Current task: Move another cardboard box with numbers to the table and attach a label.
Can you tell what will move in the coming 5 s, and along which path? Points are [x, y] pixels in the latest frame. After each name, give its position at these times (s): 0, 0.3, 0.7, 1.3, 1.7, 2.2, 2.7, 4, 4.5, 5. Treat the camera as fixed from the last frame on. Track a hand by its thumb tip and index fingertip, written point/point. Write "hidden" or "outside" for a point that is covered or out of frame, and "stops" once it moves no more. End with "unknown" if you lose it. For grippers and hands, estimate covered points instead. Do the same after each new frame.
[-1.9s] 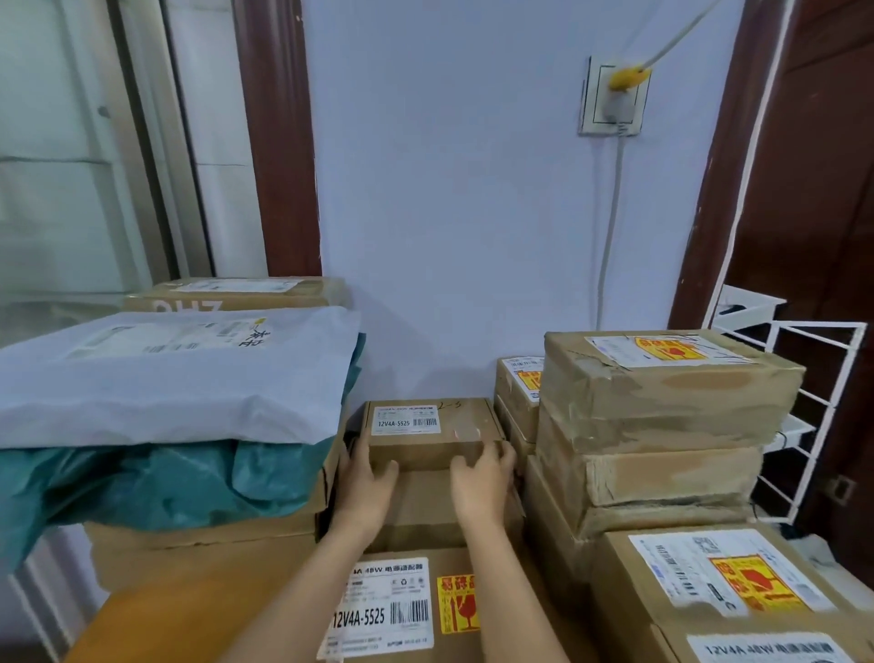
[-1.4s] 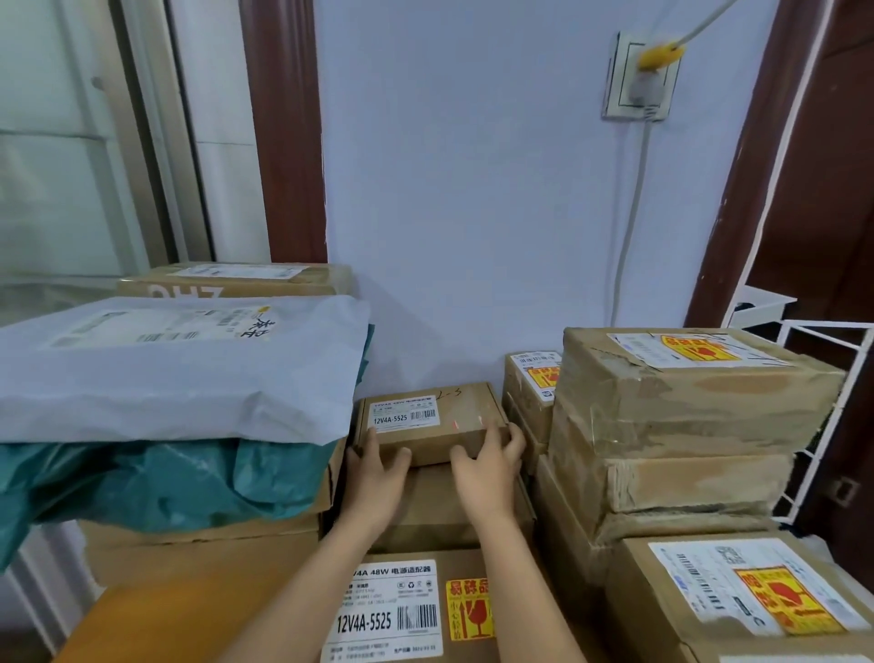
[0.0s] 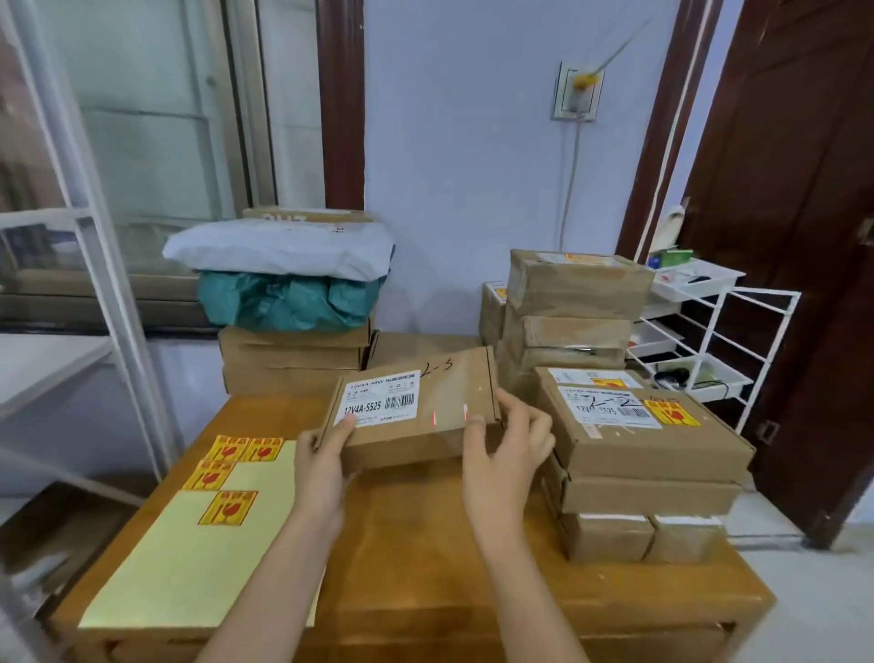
cardboard box marked 2-3: [414, 407] [421, 471] [428, 481] [429, 478] stops
left hand: [352, 416]/[341, 424] [362, 471]/[342, 478] [382, 479]/[351, 466] [383, 483]/[352, 466] [379, 475]/[364, 459] [235, 484]/[229, 453] [228, 506]/[239, 487] [224, 497]/[220, 496] [226, 497]/[222, 494] [216, 491]/[192, 471]
right hand: [475, 411]/[492, 385] [480, 496]/[504, 465] [490, 501]/[514, 473] [474, 505]/[499, 463] [424, 508]/[420, 468] [287, 505]/[268, 476] [264, 503]/[254, 481] [258, 505]/[244, 488] [257, 505]/[241, 488] [265, 505]/[246, 492]

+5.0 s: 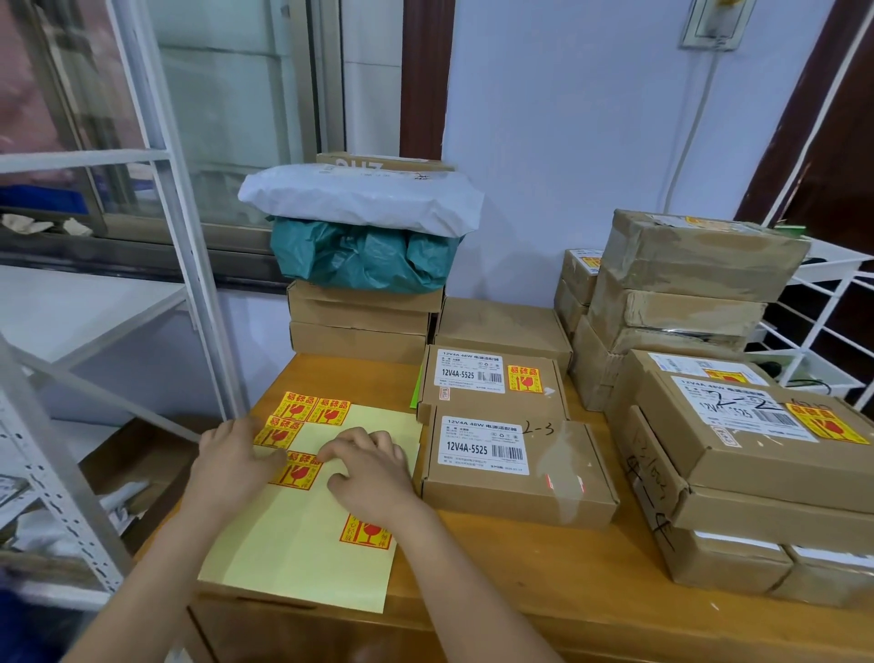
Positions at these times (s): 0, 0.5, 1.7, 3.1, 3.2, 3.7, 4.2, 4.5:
yellow and red fragile sticker: [277, 432] [281, 434] [400, 405] [541, 446] stops
left hand: [285, 448]/[262, 425] [279, 428]/[277, 425] [382, 385]/[382, 377] [533, 423]/[533, 416] [536, 424]/[533, 413] [540, 433]/[536, 414] [536, 433]/[535, 417] [515, 418]/[524, 412]
right hand: [334, 469]/[315, 453] [338, 472]/[318, 455] [415, 396]/[409, 383] [546, 436]/[561, 450] [547, 436]/[560, 451] [543, 433]/[558, 447] [539, 435]/[557, 430] [557, 433]/[561, 398]

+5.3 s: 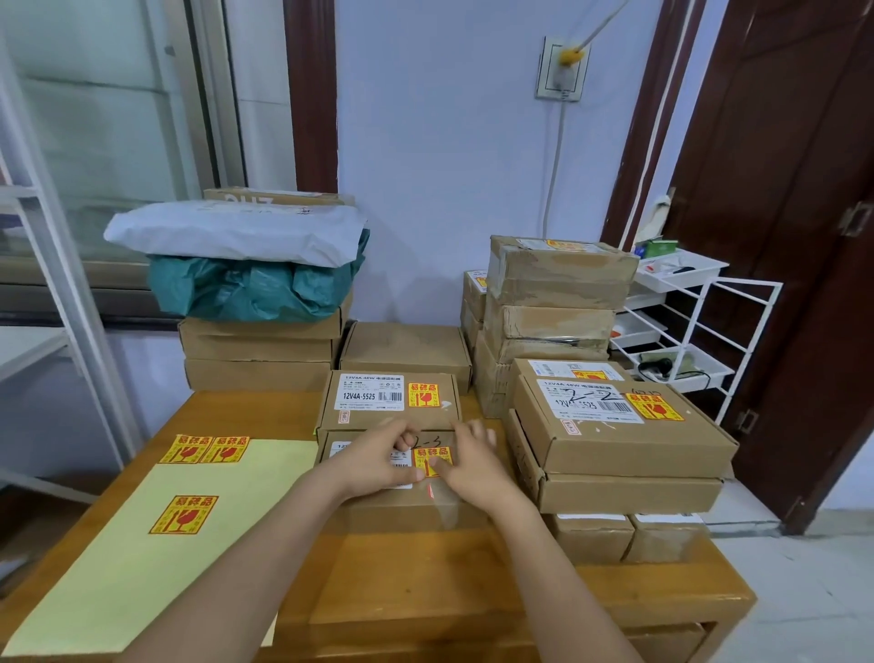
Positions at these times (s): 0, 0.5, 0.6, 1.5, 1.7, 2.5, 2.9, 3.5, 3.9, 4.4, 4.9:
cardboard box marked 2-3: [408, 481] [407, 479] [404, 478] [395, 473] [394, 474] [392, 389] [392, 390] [388, 358] [475, 303] [618, 345] [614, 354]
cardboard box with 12V4A label and fragile sticker: [391, 399] [391, 399] [391, 399] [391, 399] [391, 399] [391, 399] [391, 425] [386, 410] [477, 367] [630, 413] [623, 419]
yellow and red fragile sticker: [432, 461] [433, 461] [433, 461] [433, 461] [433, 461] [427, 380] [422, 378] [422, 344] [519, 284] [672, 327] [666, 337]
left hand: [426, 470]/[424, 431] [387, 452]/[396, 427] [373, 449]/[377, 427] [361, 449]/[350, 430] [359, 452]/[339, 433] [348, 367]/[321, 352] [340, 379]/[312, 375] [317, 357]/[316, 352] [401, 301]/[397, 290] [586, 329]/[554, 333] [591, 323]/[553, 336]
right hand: [430, 454]/[446, 419] [459, 463]/[446, 418] [451, 468]/[443, 423] [455, 473]/[444, 424] [449, 471]/[452, 423] [451, 385]/[472, 352] [452, 385]/[471, 383] [463, 352]/[475, 340] [568, 306]/[574, 287] [733, 342]/[727, 345] [731, 350]/[743, 355]

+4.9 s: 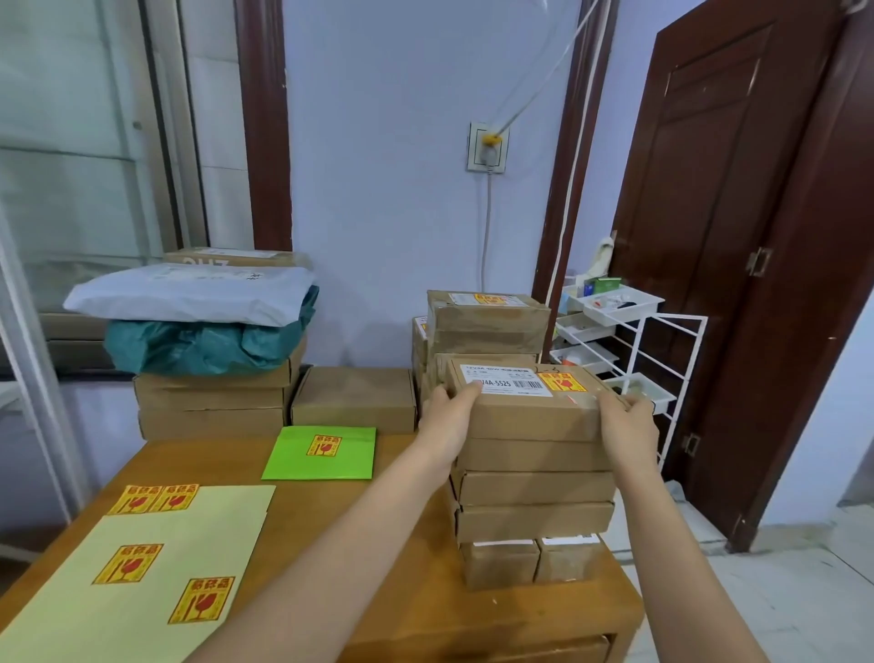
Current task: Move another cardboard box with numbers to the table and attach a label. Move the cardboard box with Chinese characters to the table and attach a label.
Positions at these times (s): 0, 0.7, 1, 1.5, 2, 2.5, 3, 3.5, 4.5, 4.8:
cardboard box marked 2-3: [526, 395] [534, 413] stops
cardboard box with 12V4A label and fragile sticker: [529, 454] [529, 488] stops
cardboard box with handwritten Chinese characters: [355, 398] [355, 398] [355, 398] [355, 398] [353, 390] [354, 391] [355, 374] stops
left hand: [484, 376]/[466, 384] [391, 390]/[389, 400] [323, 403]/[320, 413] [309, 413]/[294, 401] [306, 425]/[286, 409] [313, 412]/[295, 408] [306, 403]/[292, 391] [300, 408]/[291, 389] stops
right hand: [606, 392]/[621, 395] [463, 347]/[446, 344] [359, 390]/[359, 379] [375, 424]/[398, 403] [383, 419]/[408, 399] [382, 415]/[410, 402] [382, 401]/[409, 389] stops

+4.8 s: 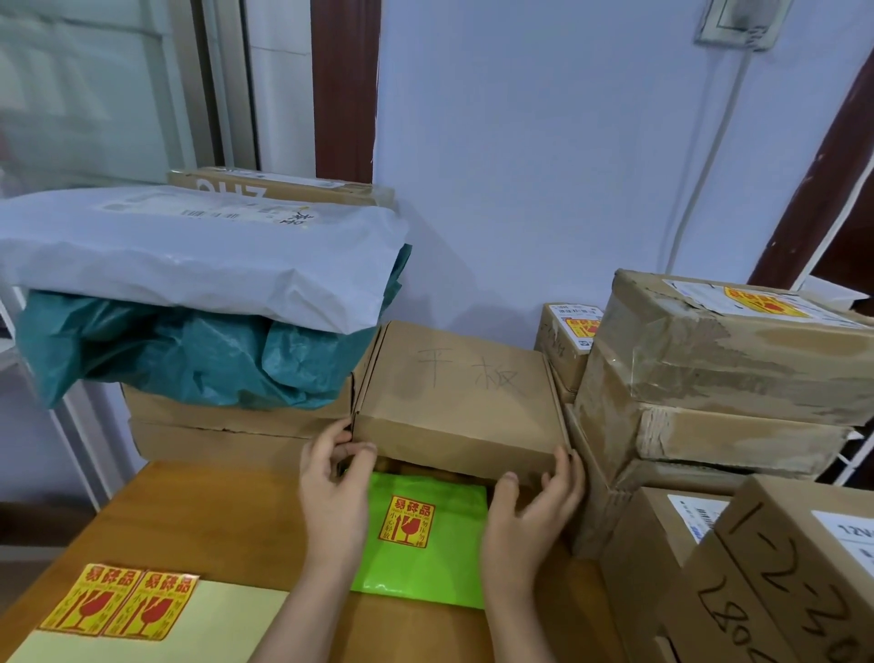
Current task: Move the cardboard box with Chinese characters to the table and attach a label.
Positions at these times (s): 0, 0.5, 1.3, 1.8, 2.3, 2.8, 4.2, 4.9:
cardboard box with handwritten Chinese characters: [462, 401] [445, 398] [461, 425] [472, 583] outside outside outside outside
left hand: [367, 445]/[358, 416] [358, 436]/[349, 416] [334, 460]/[333, 437] [293, 553]/[264, 610] outside outside [116, 658]/[108, 580] [111, 657]/[121, 587]
right hand: [512, 474]/[551, 441] [497, 471]/[537, 434] [536, 507]/[573, 457] outside/[653, 614] outside outside outside [133, 645]/[164, 589]

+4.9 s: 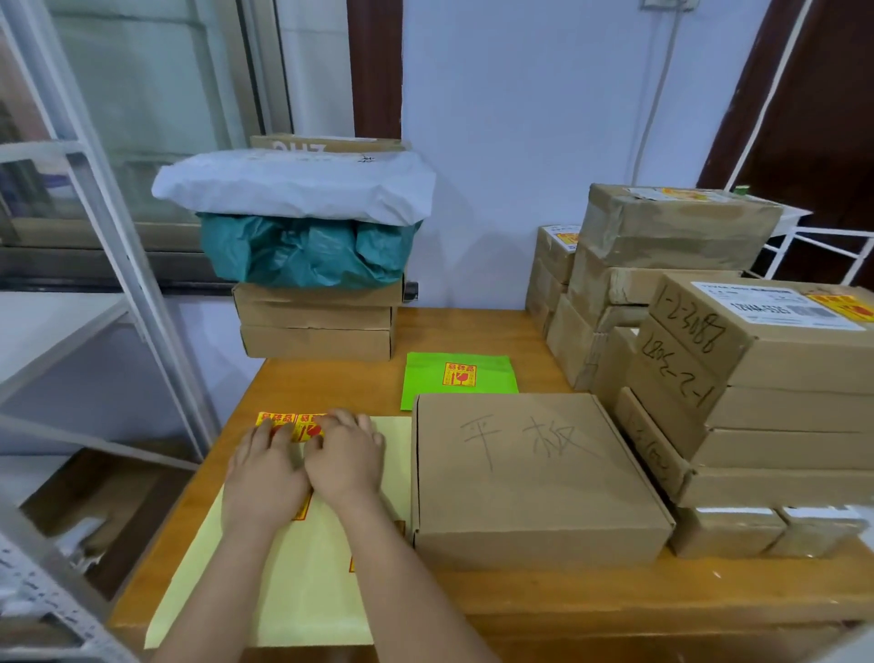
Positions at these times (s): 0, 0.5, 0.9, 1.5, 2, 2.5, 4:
yellow and red fragile sticker: [310, 427] [307, 425] [305, 393] [503, 388] [530, 420] [527, 433] [522, 444]
left hand: [298, 447]/[287, 417] [295, 444]/[281, 413] [257, 417]/[265, 395] [488, 380]/[495, 404] [510, 407]/[531, 424] [511, 415]/[519, 430] [511, 428]/[500, 437]
right hand: [314, 433]/[316, 414] [320, 430]/[315, 414] [320, 414]/[314, 382] [525, 390]/[521, 386] [534, 409]/[540, 427] [531, 419]/[548, 444] [516, 440]/[547, 454]

